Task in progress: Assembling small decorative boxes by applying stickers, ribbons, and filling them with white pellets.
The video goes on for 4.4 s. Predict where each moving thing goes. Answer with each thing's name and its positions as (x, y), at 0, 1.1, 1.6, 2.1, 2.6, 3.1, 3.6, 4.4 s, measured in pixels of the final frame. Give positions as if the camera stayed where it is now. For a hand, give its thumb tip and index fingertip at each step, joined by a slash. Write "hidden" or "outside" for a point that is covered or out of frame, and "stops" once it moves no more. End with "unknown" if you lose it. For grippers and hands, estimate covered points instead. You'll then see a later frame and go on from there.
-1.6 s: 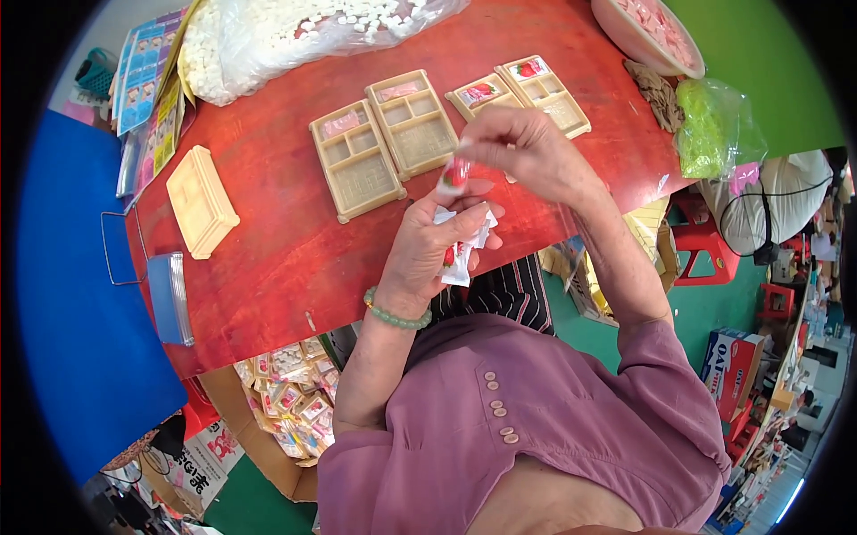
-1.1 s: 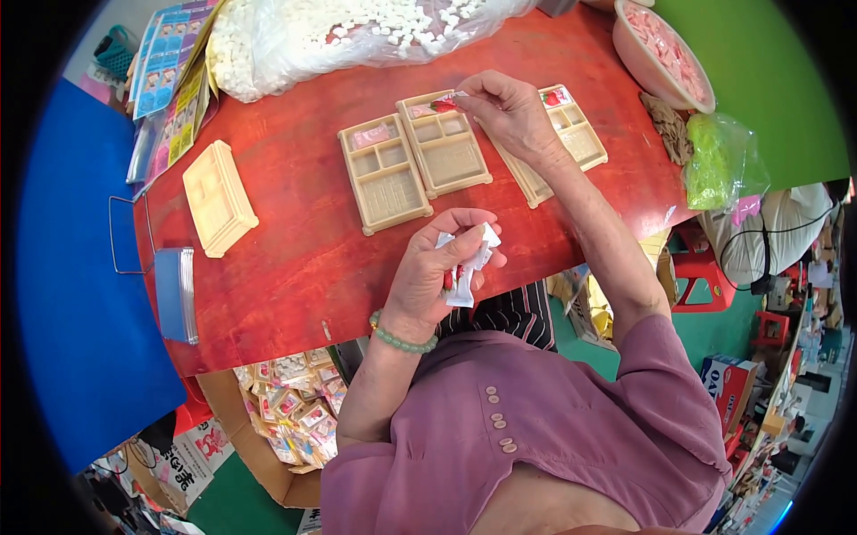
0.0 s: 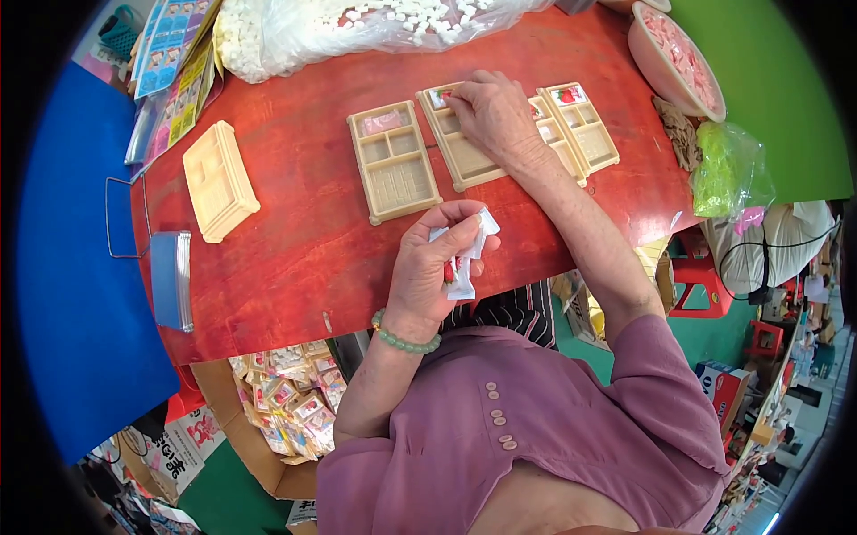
strawberry-print sachet: hidden (382, 111) (383, 119) (384, 127) (363, 141) (373, 133) stops
bunch of red and white sachets: (462, 255) (404, 258) (398, 257) (399, 256) (395, 256) (410, 268) (599, 51) hidden
left hand: (466, 218)/(475, 206) (398, 213)/(397, 200) (393, 213)/(394, 200) (393, 211)/(395, 191) (386, 210)/(389, 190) (397, 211)/(410, 209) outside/(610, 20) (567, 97)/(559, 101)
right hand: (451, 98)/(458, 90) (398, 94)/(399, 88) (407, 102)/(401, 99) (403, 105)/(404, 104) (389, 139)/(370, 131) (543, 141)/(541, 126) (617, 181)/(619, 177) (767, 290)/(761, 263)

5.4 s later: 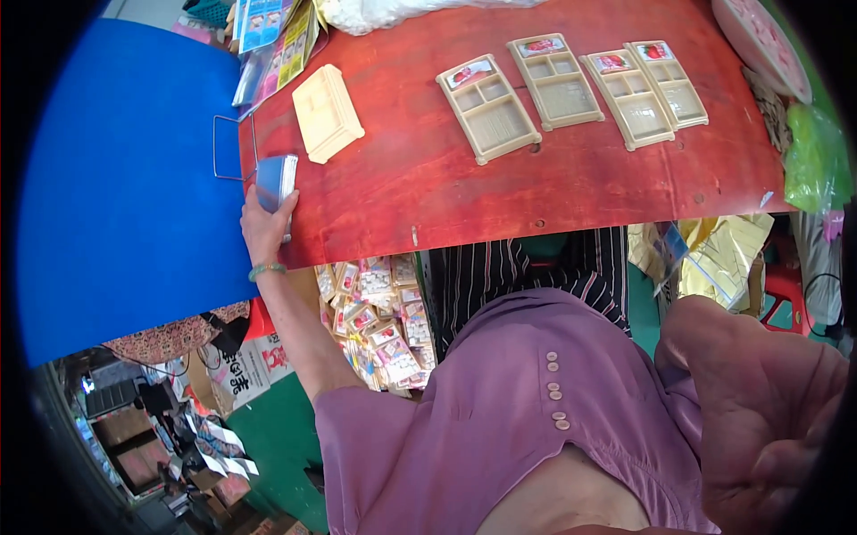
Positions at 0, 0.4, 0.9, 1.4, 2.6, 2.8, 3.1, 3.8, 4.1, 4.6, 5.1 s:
stack of clear bluish plastic sleeves: (276, 185) (277, 214) (301, 209) (281, 223) stops
large clear plastic bag of white pellets: (408, 11) (408, 11) (408, 11) outside outside outside outside outside stops
handful of white pellets: hidden hidden hidden hidden hidden hidden hidden (700, 64) (698, 73) (698, 83) (698, 88)
left hand: (295, 196)/(251, 187) (290, 219)/(267, 211) (322, 224)/(274, 215) (412, 35)/(403, 7) outside outside (399, 11)/(364, 0) (669, 162)/(664, 95) (668, 161)/(672, 117) stops
right hand: (769, 448)/(783, 436) (735, 493)/(744, 500) outside outside outside outside outside (679, 48)/(680, 47) (677, 59)/(680, 55) (682, 69)/(683, 64) (691, 72)/(690, 65)

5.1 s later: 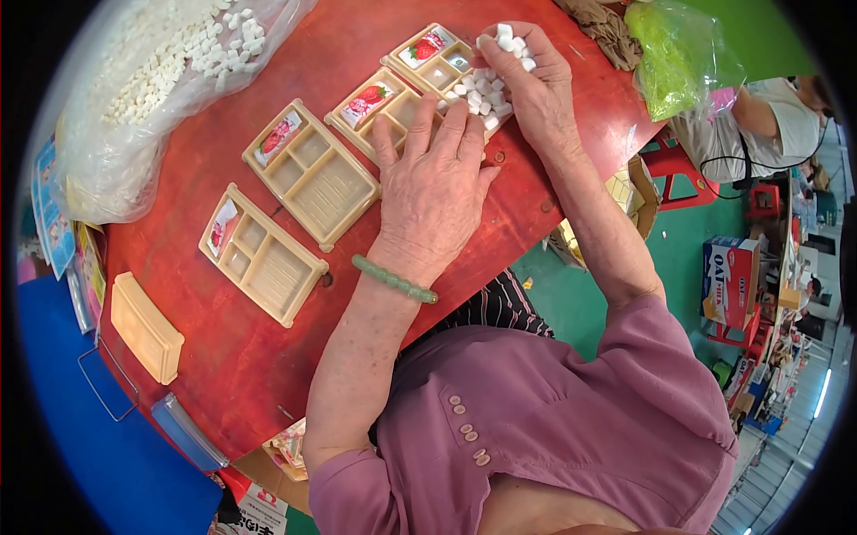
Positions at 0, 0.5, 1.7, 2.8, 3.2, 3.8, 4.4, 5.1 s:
large clear plastic bag of white pellets: (154, 80) (154, 80) (154, 80) (154, 80) (154, 80) (148, 128) stops
handful of white pellets: (501, 64) (514, 61) (419, 154) stops
handful of white pellets: hidden hidden hidden hidden hidden hidden (326, 58) (303, 172)
left hand: (488, 172)/(475, 126) (485, 162)/(478, 106) (440, 190)/(390, 107) (487, 199)/(473, 160) (484, 220)/(482, 207) (493, 219)/(488, 210) (481, 221)/(478, 221) (379, 275)/(363, 256)
right hand: (484, 47)/(481, 37) (499, 45)/(494, 37) (423, 172)/(396, 127) (311, 34)/(313, 28) (195, 69)/(227, 31) (232, 91)/(238, 66) (271, 52)/(281, 59) (258, 175)/(266, 172)

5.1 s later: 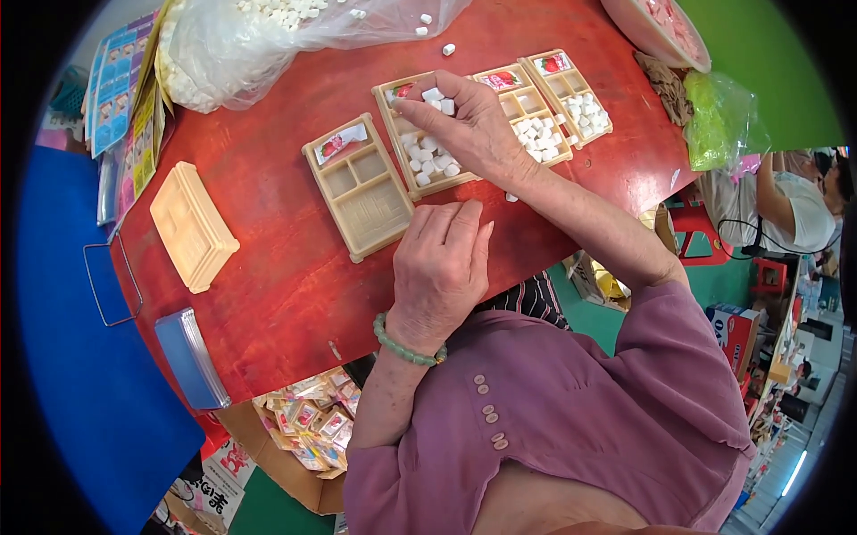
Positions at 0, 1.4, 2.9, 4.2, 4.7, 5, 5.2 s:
handful of white pellets: (434, 123) (434, 150) stops
left hand: (482, 226)/(478, 204) (426, 222)/(427, 204) (379, 131)/(374, 128) (534, 145)/(527, 134) (531, 175)/(532, 141) (549, 182)/(546, 126) (549, 180)/(544, 126)
right hand: (402, 107)/(402, 109) (489, 216)/(481, 197) (438, 90)/(434, 83) (543, 130)/(540, 121) (564, 136)/(561, 130) (581, 148)/(580, 136) (574, 151)/(574, 135)

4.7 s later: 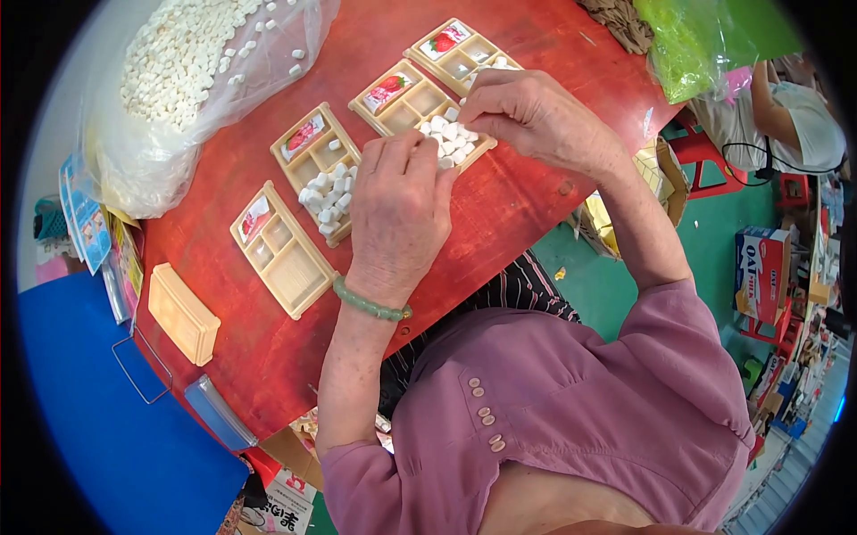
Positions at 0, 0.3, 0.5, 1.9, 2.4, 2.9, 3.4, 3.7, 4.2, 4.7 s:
beige compartment tray: (420, 118) (416, 114) (420, 111) (406, 104) stops
beige compartment tray: (465, 64) (465, 64) (465, 64) hidden hidden (486, 61) stops
left hand: (450, 180)/(436, 145) (476, 179)/(451, 118) (476, 177)/(450, 119) (457, 111)/(453, 107) (471, 133)/(460, 84) (495, 121)/(485, 81) (494, 123)/(491, 75) (493, 130)/(490, 81) stops
right hand: (476, 123)/(471, 116) (505, 126)/(500, 112) (501, 131)/(494, 114) unknown

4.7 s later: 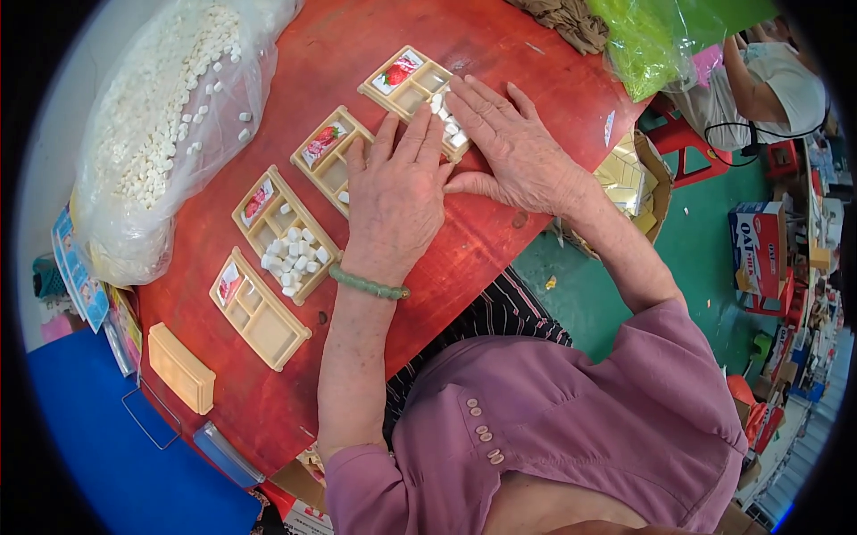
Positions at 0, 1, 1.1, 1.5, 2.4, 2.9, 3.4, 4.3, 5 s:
left hand: (440, 166)/(433, 118) (443, 164)/(421, 115) (443, 163)/(422, 114) (383, 146)/(371, 106) (414, 255)/(379, 211) stops
right hand: (451, 187)/(454, 93) (456, 207)/(438, 108) (455, 202)/(438, 105) (437, 224)/(419, 121) (407, 250)/(370, 169) (413, 252)/(376, 169) (406, 210)/(392, 191) (393, 191)/(388, 184) (399, 227)/(370, 167)

